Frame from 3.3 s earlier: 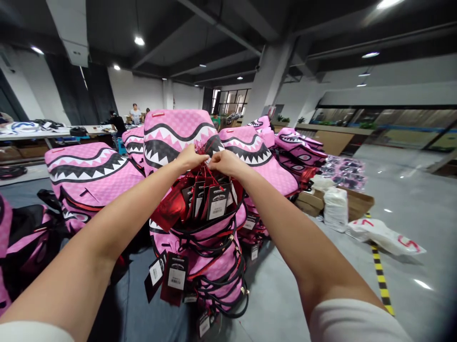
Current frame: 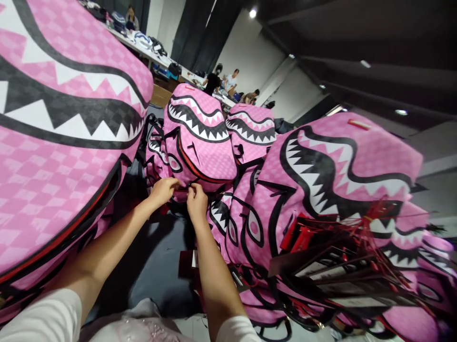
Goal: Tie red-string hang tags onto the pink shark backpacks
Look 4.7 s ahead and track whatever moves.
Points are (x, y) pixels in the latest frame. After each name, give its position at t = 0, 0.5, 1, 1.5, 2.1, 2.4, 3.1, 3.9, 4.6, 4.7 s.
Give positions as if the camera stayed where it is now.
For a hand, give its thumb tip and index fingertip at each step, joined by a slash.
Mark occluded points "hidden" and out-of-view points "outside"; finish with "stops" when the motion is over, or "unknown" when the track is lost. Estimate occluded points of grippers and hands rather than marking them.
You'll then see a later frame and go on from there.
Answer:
red and black hang tag with red string: (181, 195) (187, 194) (173, 200) (174, 195) (181, 203) (182, 205) (182, 208) (182, 211) hidden hidden
left hand: (174, 186)/(184, 185) (184, 193)/(184, 188) (178, 189)/(182, 189) (174, 181)/(173, 179) (187, 193)/(188, 195) (185, 195)/(187, 195) (185, 196)/(186, 198) (186, 196)/(188, 195) (186, 197)/(188, 195) (188, 197)/(192, 195)
right hand: (192, 189)/(189, 185) (201, 196)/(197, 197) (199, 196)/(198, 197) (193, 199)/(192, 200) (193, 191)/(193, 194) (190, 189)/(191, 191) (189, 192)/(188, 193) (191, 192)/(190, 194) stops

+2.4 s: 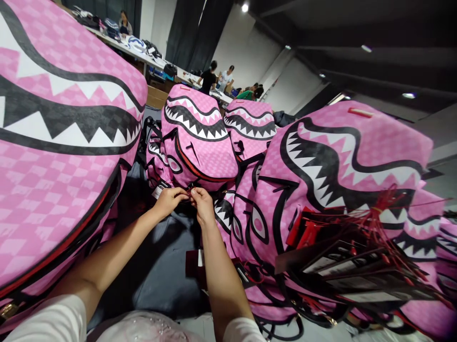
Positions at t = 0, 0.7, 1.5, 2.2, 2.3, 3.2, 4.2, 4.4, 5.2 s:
right hand: (191, 190)/(192, 191) (190, 192)/(189, 194) (192, 192)/(191, 195) (193, 194)/(193, 195) (193, 194)/(194, 195) (193, 191)/(193, 193) (195, 190)/(195, 192) (194, 189)/(194, 191) (225, 194)/(224, 190)

